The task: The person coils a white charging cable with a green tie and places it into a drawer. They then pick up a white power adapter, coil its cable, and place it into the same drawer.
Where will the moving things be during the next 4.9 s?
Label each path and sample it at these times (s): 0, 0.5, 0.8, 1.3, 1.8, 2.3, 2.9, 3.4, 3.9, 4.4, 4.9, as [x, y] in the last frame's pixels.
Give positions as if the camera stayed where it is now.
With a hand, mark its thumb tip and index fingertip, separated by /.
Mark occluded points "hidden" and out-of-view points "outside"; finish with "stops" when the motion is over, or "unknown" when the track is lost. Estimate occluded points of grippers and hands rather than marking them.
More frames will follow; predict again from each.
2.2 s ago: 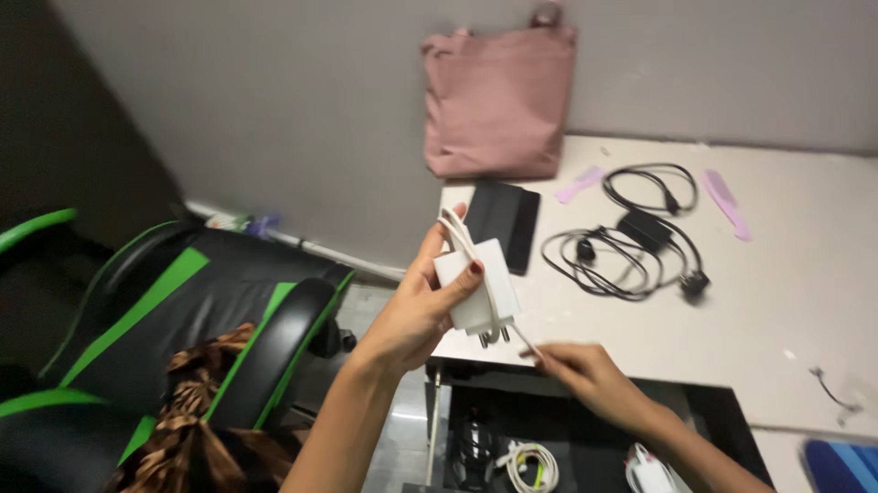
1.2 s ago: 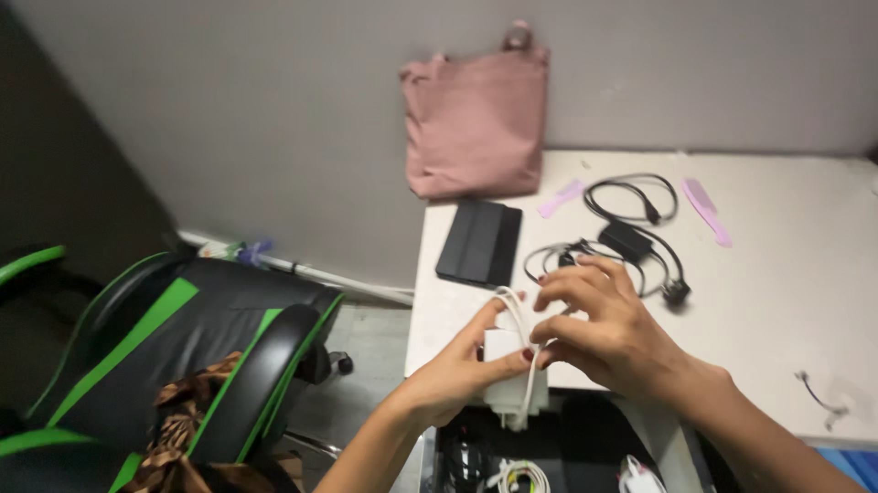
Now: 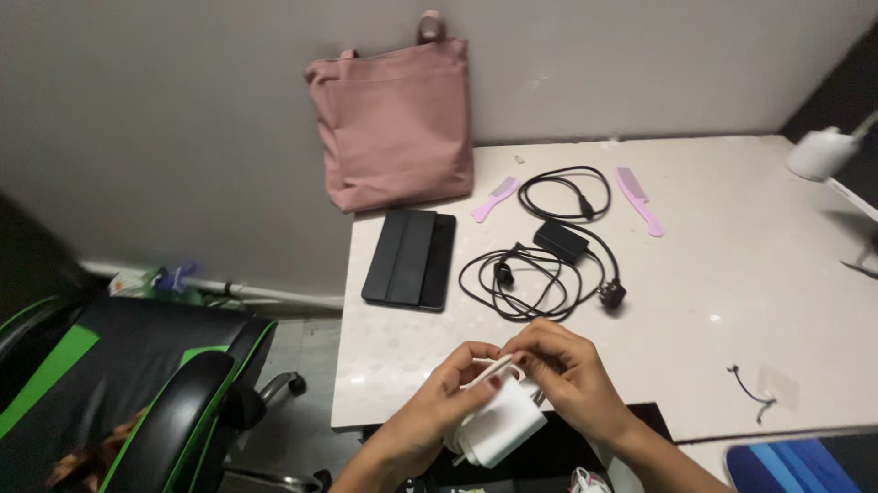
white power adapter with cable: [499, 418] [514, 399] [517, 399] [550, 374] [575, 365] [592, 370] [595, 367] [541, 401] [511, 410] [472, 451] [456, 475]
short black twist tie: [750, 394] [750, 394] [750, 394] [750, 394] [750, 394] [750, 394] [750, 394] [741, 383] [736, 376] [802, 352] [802, 352]
dark desk drawer: [528, 468] [528, 468] [528, 468] [528, 468] [528, 468] [528, 468] [528, 468] [528, 468] [528, 468] [513, 478] outside
left hand: [495, 375]/[504, 361] [497, 358]/[511, 349] [499, 361]/[515, 351] [551, 339]/[552, 320] [569, 337]/[562, 332] [574, 338]/[565, 344] [582, 349]/[573, 352] [528, 358]/[526, 374] [502, 372]/[499, 389] [455, 408]/[465, 414] [446, 428]/[453, 442]
right hand: [518, 356]/[503, 359] [539, 340]/[519, 335] [552, 337]/[532, 332] [564, 338]/[551, 337] [569, 332]/[562, 325] [590, 345]/[575, 315] [588, 342]/[585, 323] [677, 373]/[670, 350] [756, 388]/[754, 375] outside outside

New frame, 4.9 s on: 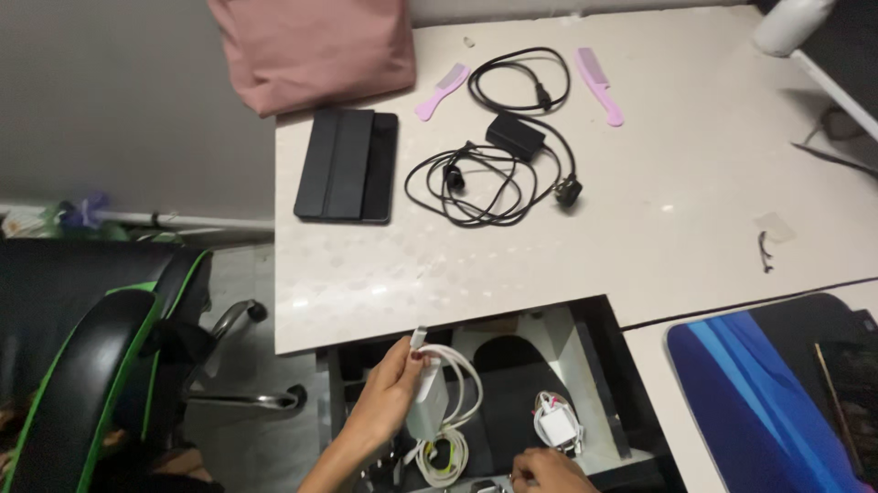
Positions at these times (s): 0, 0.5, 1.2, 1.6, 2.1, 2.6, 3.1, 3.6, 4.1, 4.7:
white power adapter with cable: [432, 394] [433, 408] [417, 407] [420, 399] [457, 391] [435, 390] [436, 390] [435, 393] [434, 395] [431, 414]
dark desk drawer: [473, 408] [482, 388] stops
left hand: [419, 351]/[427, 363] [417, 368]/[425, 373] [394, 380]/[404, 377] [401, 375]/[407, 372] [444, 368]/[445, 369] [436, 372]/[438, 369] [433, 369]/[435, 368] [424, 376]/[427, 374] [430, 376]/[435, 373] [421, 380]/[424, 379]
right hand: [519, 483]/[521, 482] [531, 359]/[530, 352] [512, 314]/[527, 301] [509, 308]/[511, 294] [528, 301]/[544, 292] [532, 313]/[543, 302] [525, 318]/[529, 313] [529, 309]/[535, 315] [528, 320]/[540, 313] [536, 384]/[540, 380]

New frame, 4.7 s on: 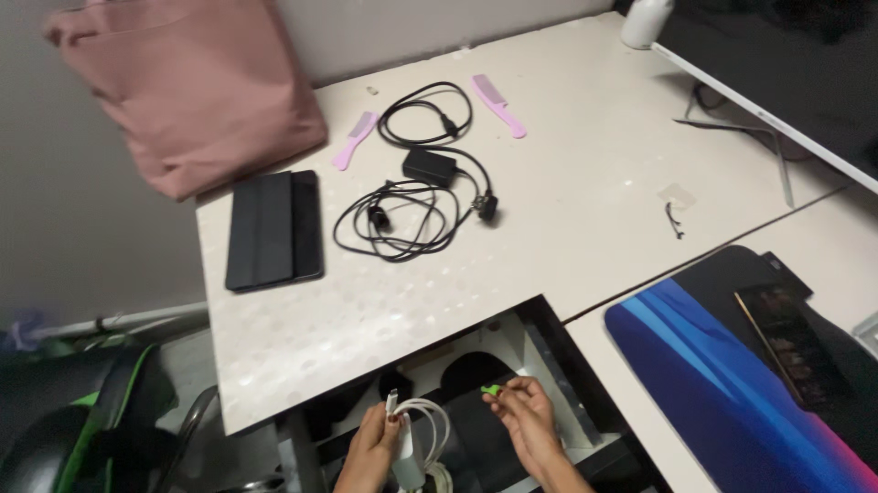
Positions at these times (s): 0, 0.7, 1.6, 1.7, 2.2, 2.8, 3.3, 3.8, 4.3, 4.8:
white power adapter with cable: [412, 446] [395, 413] [417, 379] [421, 375] [459, 380] [475, 340] [489, 356] [484, 391] [446, 348] [440, 360]
small green cable tie: [490, 390] [451, 389] [491, 352] [503, 337] [528, 324] [520, 314] [490, 318] [503, 291] [515, 268] [509, 300]
left hand: [395, 415]/[399, 413] [376, 403]/[373, 386] [398, 358]/[405, 361] [405, 353]/[412, 357] [419, 343]/[439, 343] [478, 328]/[475, 325] [497, 363]/[488, 358] [506, 385]/[493, 381] [430, 327]/[431, 342] [434, 356]/[432, 351]
right hand: [506, 391]/[509, 386] [465, 388]/[465, 385] [514, 345]/[491, 340] [531, 340]/[507, 330] [577, 334]/[535, 317] [529, 336]/[517, 321] [502, 329]/[503, 334] [504, 363]/[525, 358] [527, 236]/[505, 257] [519, 309]/[513, 280]

